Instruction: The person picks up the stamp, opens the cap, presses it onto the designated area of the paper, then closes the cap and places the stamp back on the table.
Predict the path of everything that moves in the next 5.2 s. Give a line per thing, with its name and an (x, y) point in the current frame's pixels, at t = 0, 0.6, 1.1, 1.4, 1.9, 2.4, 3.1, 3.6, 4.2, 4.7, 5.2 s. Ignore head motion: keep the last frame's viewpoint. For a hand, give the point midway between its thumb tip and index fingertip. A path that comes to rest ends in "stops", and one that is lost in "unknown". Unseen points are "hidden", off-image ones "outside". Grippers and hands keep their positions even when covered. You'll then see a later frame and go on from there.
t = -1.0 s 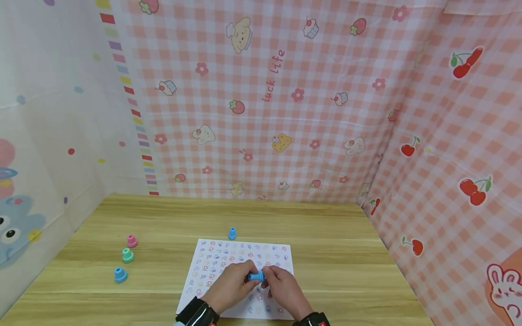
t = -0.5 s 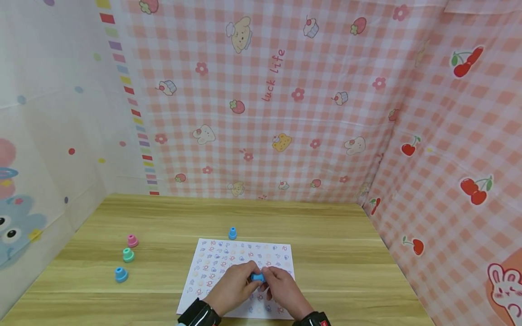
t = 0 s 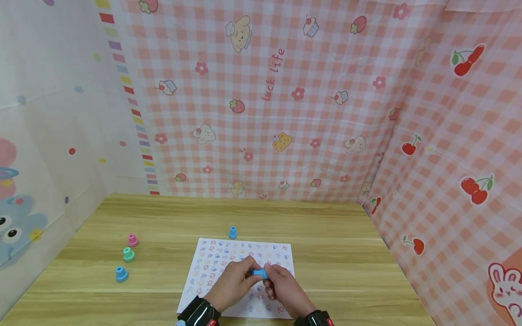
blue stamp: (259, 273) (250, 263) (244, 270) (240, 282) (236, 295) (239, 298) (241, 300) (241, 300) (241, 299) (239, 275) (244, 268)
left hand: (262, 270) (254, 260) (247, 266) (243, 281) (240, 294) (241, 295) (242, 294) (241, 294) (241, 295) (244, 273) (248, 264)

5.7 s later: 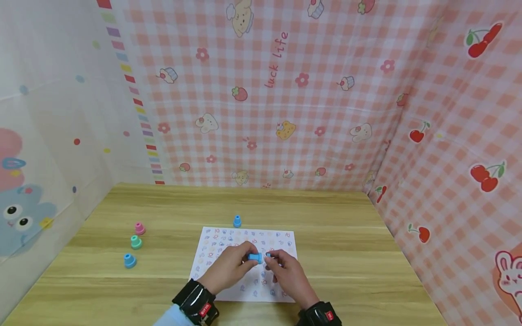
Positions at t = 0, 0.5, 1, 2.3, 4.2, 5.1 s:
blue stamp: (255, 257) (257, 257) (259, 258) (225, 244) hidden hidden
blue stamp cap: (268, 255) (266, 256) (265, 259) (231, 244) hidden hidden
left hand: (257, 255) (260, 255) (262, 257) (229, 242) unknown
right hand: (264, 252) (262, 250) (264, 252) (272, 256) (279, 269) (278, 269)

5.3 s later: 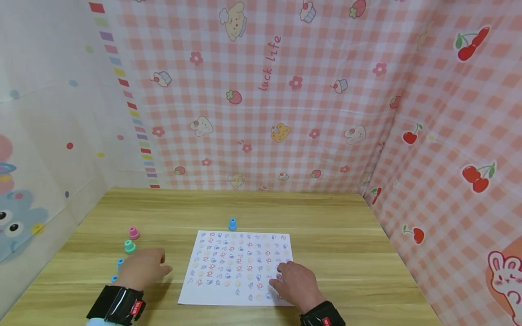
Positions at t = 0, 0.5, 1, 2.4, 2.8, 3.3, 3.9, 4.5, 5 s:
blue stamp: (232, 224) (232, 224) (232, 224) (232, 224) (235, 225) (235, 227) (230, 228) (225, 228) (230, 236)
left hand: (170, 262) (191, 258) (211, 247) (233, 219) (234, 220) (233, 222) (228, 219) (228, 225) (232, 235)

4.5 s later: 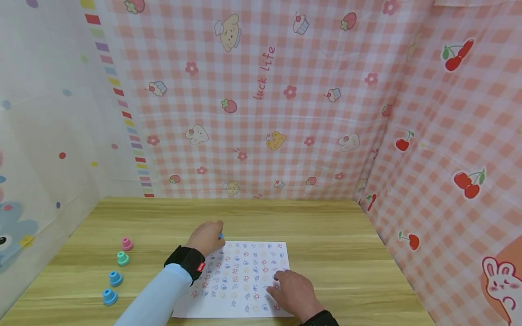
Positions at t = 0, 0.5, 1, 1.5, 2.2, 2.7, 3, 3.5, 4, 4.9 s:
blue stamp: (221, 236) (226, 244) (234, 261) (246, 274) (250, 278) (251, 274) (244, 266) (234, 270) (231, 278) (227, 298)
blue stamp cap: hidden (230, 244) (239, 260) (252, 274) (256, 278) (257, 275) (261, 269) hidden hidden hidden
left hand: (224, 233) (228, 243) (236, 258) (248, 271) (254, 275) (253, 272) (247, 265) (237, 269) (235, 275) (231, 298)
right hand: (270, 281) (267, 278) (261, 271) (258, 265) (254, 268) (257, 266) (259, 260) (259, 260) (261, 261) (258, 266)

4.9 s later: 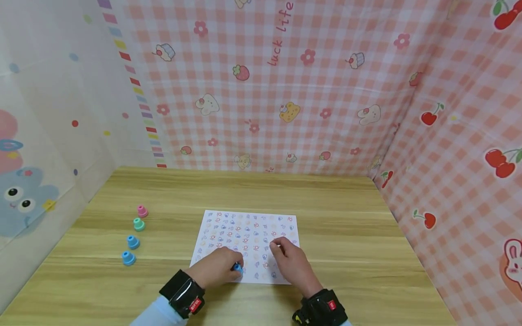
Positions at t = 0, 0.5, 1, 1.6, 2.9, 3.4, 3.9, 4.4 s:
blue stamp: (238, 268) (242, 271) (244, 275) (245, 276) hidden (245, 275) (245, 247) (249, 236)
left hand: (242, 267) (246, 272) (246, 273) (245, 274) (246, 273) (246, 270) (249, 246) (251, 235)

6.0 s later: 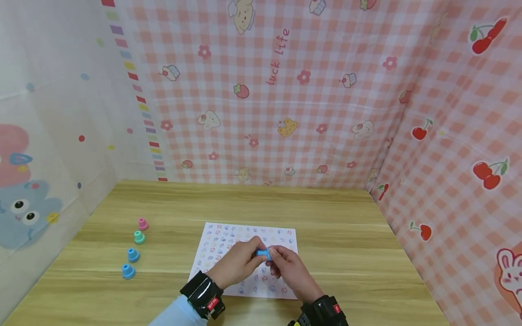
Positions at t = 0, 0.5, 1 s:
blue stamp: (263, 254) (259, 251) (221, 230)
blue stamp cap: (269, 254) (266, 253) (226, 232)
left hand: (266, 252) (262, 248) (229, 230)

